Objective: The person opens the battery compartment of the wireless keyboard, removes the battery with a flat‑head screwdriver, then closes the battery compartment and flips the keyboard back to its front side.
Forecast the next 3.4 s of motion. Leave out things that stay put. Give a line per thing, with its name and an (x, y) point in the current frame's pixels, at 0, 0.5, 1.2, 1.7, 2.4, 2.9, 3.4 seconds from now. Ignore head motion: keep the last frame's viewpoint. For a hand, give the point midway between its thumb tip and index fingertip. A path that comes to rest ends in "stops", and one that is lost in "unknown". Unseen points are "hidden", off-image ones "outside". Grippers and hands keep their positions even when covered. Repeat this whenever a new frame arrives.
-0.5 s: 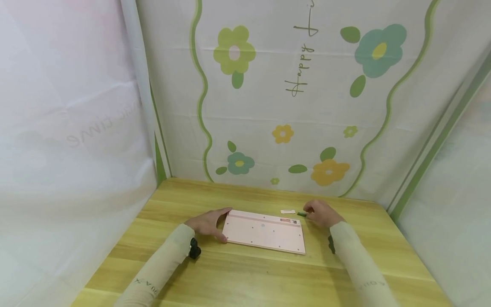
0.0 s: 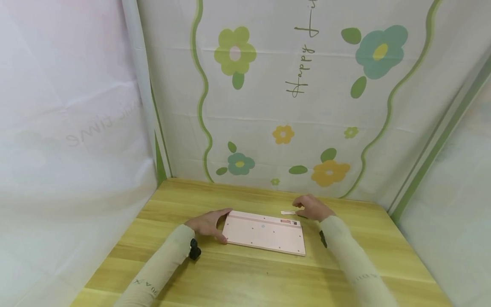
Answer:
right hand: (296, 213) (291, 214) (286, 215) (289, 215) (291, 220) (290, 222) (289, 224)

